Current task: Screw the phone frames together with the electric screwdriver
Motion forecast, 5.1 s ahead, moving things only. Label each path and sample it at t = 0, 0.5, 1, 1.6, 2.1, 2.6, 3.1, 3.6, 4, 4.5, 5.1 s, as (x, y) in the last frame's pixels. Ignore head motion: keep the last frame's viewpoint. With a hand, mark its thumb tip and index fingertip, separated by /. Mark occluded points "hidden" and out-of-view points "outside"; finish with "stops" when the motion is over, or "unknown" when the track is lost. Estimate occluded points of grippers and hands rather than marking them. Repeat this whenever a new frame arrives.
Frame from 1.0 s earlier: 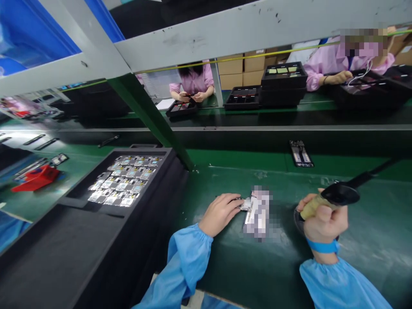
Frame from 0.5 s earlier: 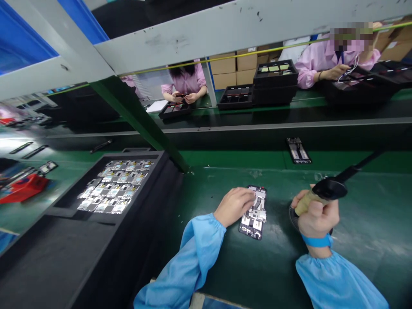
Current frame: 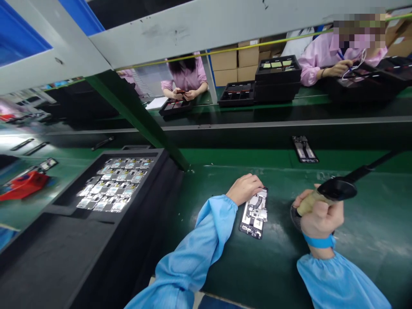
electric screwdriver with tape-wrapped grip: (322, 196) (323, 195) (323, 195) (322, 194) (323, 193) (323, 195) (323, 193) (326, 195) (336, 202) (320, 199) (313, 203)
black phone frame with silver interior: (255, 213) (255, 212) (255, 213) (254, 212) (254, 212) (254, 212) (254, 214) (276, 251) (279, 253) stops
small silver circuit board: (258, 214) (258, 214) (258, 214) (258, 214) (259, 191) (261, 194) (260, 194) (276, 223) (278, 224) stops
left hand: (263, 190)/(261, 189) (260, 186)/(261, 189) (262, 185)/(262, 187) (252, 222)/(255, 211) (253, 192)/(255, 189) (255, 198)/(258, 194) (256, 198)/(258, 193) (275, 230)/(273, 223) (277, 232)/(274, 226) stops
right hand: (321, 200)/(317, 193) (320, 199)/(317, 189) (322, 199)/(317, 189) (323, 199)/(317, 188) (324, 200)/(318, 189) (324, 200)/(317, 189) (322, 199)/(317, 189) (327, 197)/(318, 188) (341, 212)/(321, 194) (323, 210)/(309, 193) (308, 212)/(300, 197)

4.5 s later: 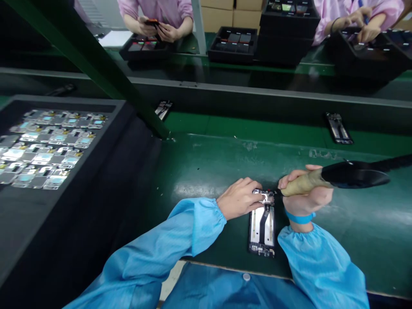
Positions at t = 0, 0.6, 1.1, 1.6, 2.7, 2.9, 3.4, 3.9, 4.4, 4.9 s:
electric screwdriver with tape-wrapped grip: (322, 178) (313, 182) (336, 175) (353, 185) (345, 177) (334, 173) (331, 173) (324, 194) (306, 194) (301, 191)
left hand: (263, 207)/(261, 200) (263, 207)/(260, 200) (263, 204)/(263, 198) (258, 181)/(260, 184) (257, 182)/(260, 185) (256, 182)/(258, 185) (256, 182)/(258, 185) (259, 182)/(260, 186) (259, 184)/(261, 188) (259, 185)/(261, 189)
right hand: (326, 188)/(308, 170) (310, 191)/(298, 174) (343, 181)/(323, 169) (356, 193)/(328, 174) (350, 184)/(327, 170) (337, 178)/(319, 167) (333, 178)/(316, 167) (334, 208)/(304, 181) (314, 203)/(288, 183) (308, 202)/(287, 182)

